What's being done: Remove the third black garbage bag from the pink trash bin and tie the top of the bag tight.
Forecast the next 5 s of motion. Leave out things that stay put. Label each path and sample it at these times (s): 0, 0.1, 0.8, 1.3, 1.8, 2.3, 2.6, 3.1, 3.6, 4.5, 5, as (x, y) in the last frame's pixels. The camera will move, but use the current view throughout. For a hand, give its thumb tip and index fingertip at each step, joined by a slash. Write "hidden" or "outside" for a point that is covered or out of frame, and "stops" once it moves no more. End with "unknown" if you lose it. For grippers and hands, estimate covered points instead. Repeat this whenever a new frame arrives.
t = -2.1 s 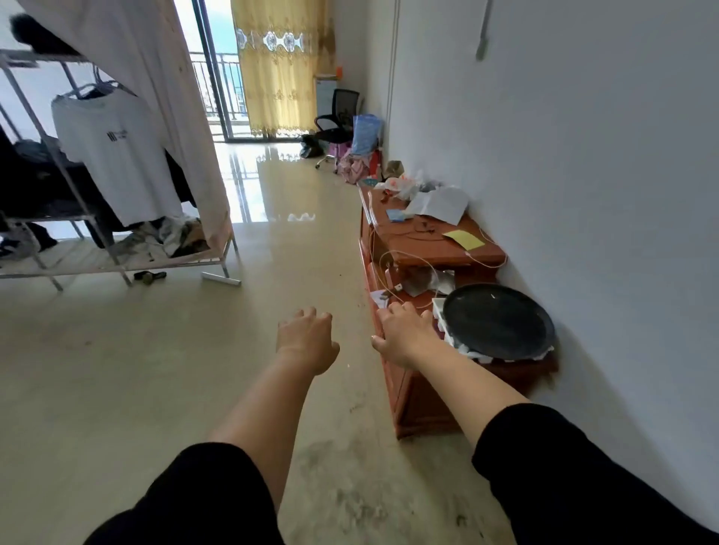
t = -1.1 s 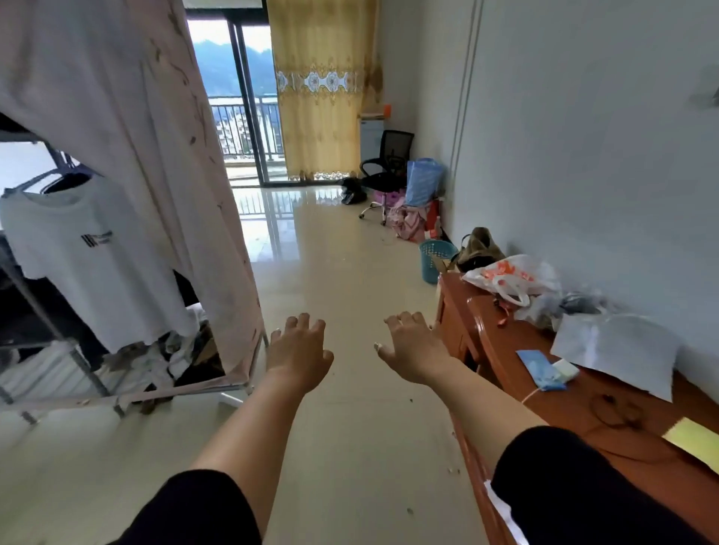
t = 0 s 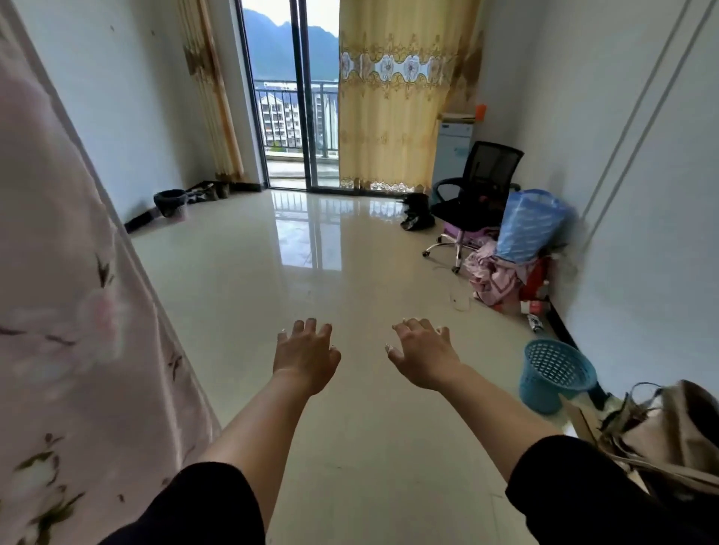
left hand: (334, 343)/(327, 323) (328, 311)/(322, 293) (267, 207)/(261, 205) (232, 170)/(228, 169) (221, 149)/(218, 148) (191, 135)/(188, 136) (184, 132)/(181, 134) (166, 134)/(163, 137) (160, 155)/(157, 157) (158, 196)/(152, 199) (156, 198)/(152, 201)
right hand: (389, 343)/(396, 325) (376, 309)/(383, 297) (290, 204)/(293, 201) (254, 169)/(258, 166) (239, 147)/(242, 145) (206, 135)/(208, 136) (198, 132)/(200, 133) (180, 134)/(181, 135) (173, 154)/(173, 155) (169, 189)/(170, 190) (170, 189)/(170, 190)

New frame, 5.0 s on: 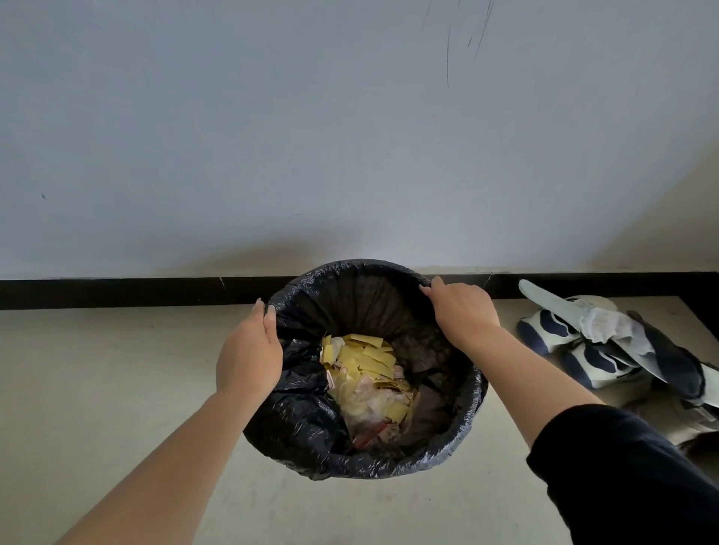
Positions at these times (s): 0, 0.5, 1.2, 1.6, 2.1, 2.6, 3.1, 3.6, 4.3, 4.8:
black garbage bag: (365, 369) (357, 374) (352, 358) (343, 367) (359, 377) (344, 376) (344, 379) (352, 390) (337, 389) (315, 354)
left hand: (268, 308)/(259, 295) (324, 328)/(319, 311) (421, 485)/(389, 443) (408, 435)/(365, 451) (357, 349)/(342, 317) (273, 373)/(244, 413) (255, 372)/(243, 375) (336, 370)/(336, 370) (306, 357)/(297, 398) (236, 257)/(244, 279)
right hand: (434, 288)/(437, 285) (380, 305)/(385, 310) (445, 383)/(488, 379) (410, 359)/(431, 387) (413, 302)/(438, 322) (381, 266)/(391, 241) (384, 268)/(371, 262) (362, 349)/(360, 339) (397, 362)/(397, 366) (401, 259)/(415, 272)

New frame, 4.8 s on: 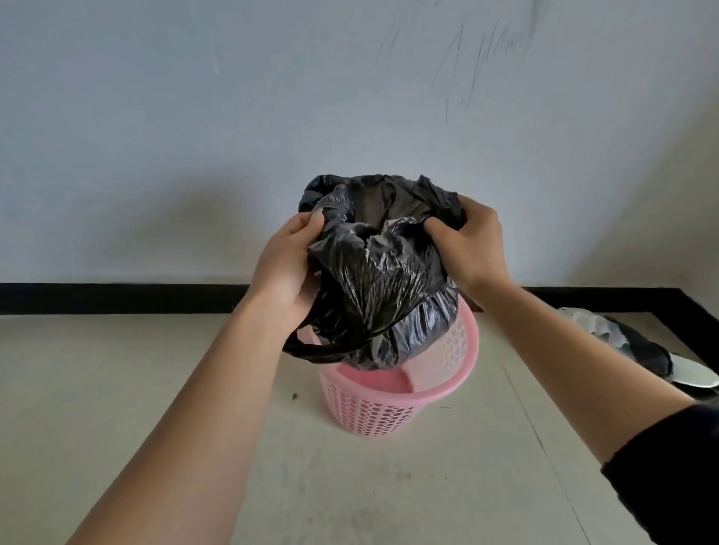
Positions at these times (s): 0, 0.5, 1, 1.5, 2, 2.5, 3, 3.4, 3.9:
black garbage bag: (380, 270) (189, 261) (152, 392) (137, 433) (127, 453) (151, 404) (149, 405) (133, 398) (136, 413)
left hand: (323, 217)/(332, 226) (91, 220)/(108, 221) (110, 335)/(127, 335) (107, 389)/(95, 370) (26, 474)/(55, 454) (66, 378)/(77, 380) (50, 429)/(52, 449) outside outside
right hand: (428, 223)/(437, 234) (243, 206)/(257, 209) (211, 373)/(216, 370) (146, 396)/(195, 371) (179, 389)/(186, 393) (210, 349)/(221, 349) (213, 349)/(224, 355) (254, 319)/(261, 305) (235, 258)/(221, 255)

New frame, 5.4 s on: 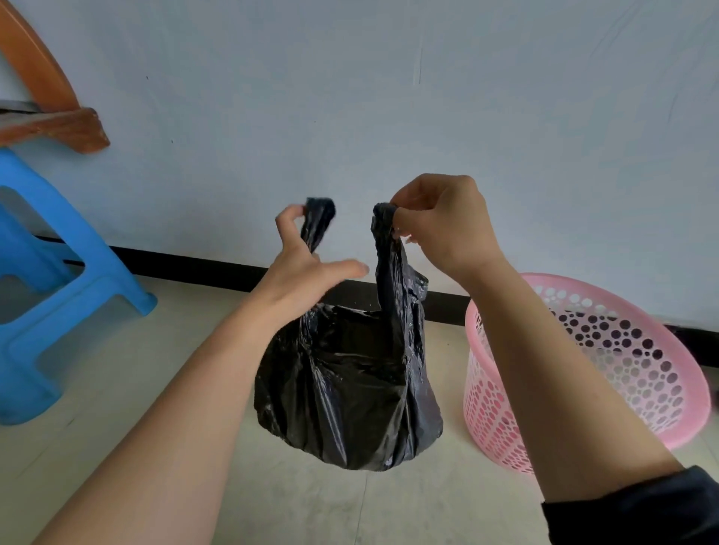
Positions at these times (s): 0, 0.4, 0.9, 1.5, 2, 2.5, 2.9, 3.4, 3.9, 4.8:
left hand: (371, 263)/(318, 206) (402, 288)/(363, 262) (371, 277)/(348, 289) (361, 274)/(365, 302) (358, 302)/(356, 300) (346, 313)/(352, 294) (347, 310)/(356, 291) (344, 311)/(348, 291) (360, 309)/(356, 298) (297, 331)/(294, 338)
right hand: (389, 211)/(391, 213) (371, 239)/(368, 237) (384, 231)/(405, 275) (410, 254)/(411, 264) (356, 336)/(375, 339) (359, 322)/(362, 312) (370, 323)/(373, 318) (378, 300)/(361, 310) (358, 278)/(358, 288) (412, 308)/(406, 315)

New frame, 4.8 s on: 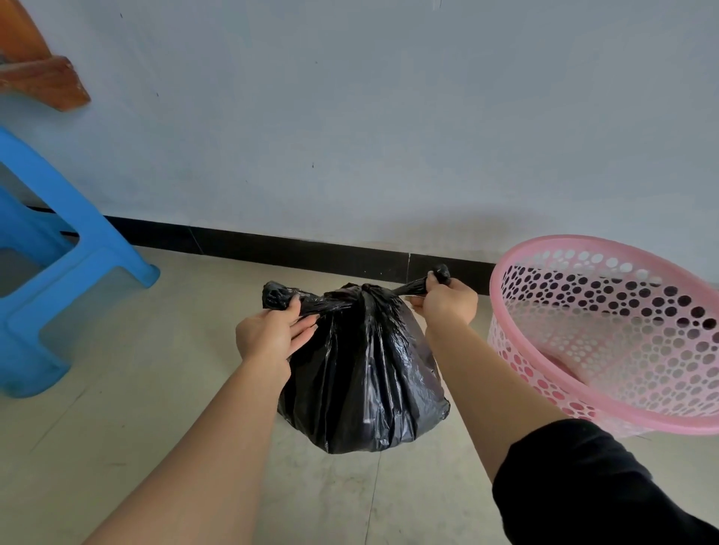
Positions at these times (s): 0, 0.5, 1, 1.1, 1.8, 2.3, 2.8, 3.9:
black garbage bag: (363, 371) (364, 373) (371, 369) (370, 371) (366, 374) (369, 377) (376, 373) (379, 372)
left hand: (303, 303)/(300, 310) (326, 305)/(324, 317) (312, 298)/(322, 308) (306, 305)/(317, 316) (293, 319)/(306, 350) (345, 276)/(353, 316) (360, 321)/(364, 308) (388, 334)/(379, 330)
right hand: (429, 276)/(423, 284) (397, 291)/(400, 305) (401, 289)/(402, 304) (407, 293)/(410, 310) (431, 314)/(429, 327) (418, 290)/(415, 311) (387, 279)/(387, 294) (362, 260)/(391, 278)

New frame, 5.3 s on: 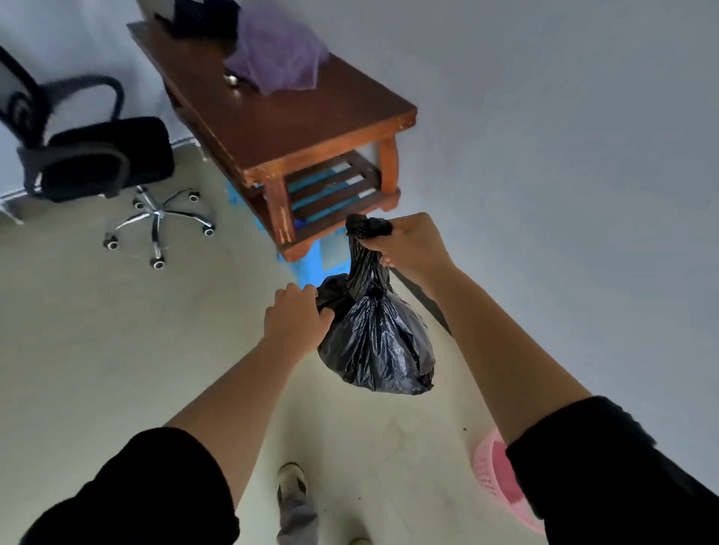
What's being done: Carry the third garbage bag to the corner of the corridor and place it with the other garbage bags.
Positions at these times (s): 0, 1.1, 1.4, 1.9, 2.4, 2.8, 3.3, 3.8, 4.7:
black garbage bag: (376, 331) outside outside outside outside outside outside outside outside
left hand: (322, 304)/(314, 291) outside outside outside outside outside outside outside outside
right hand: (362, 242)/(374, 251) outside outside outside outside outside outside outside outside

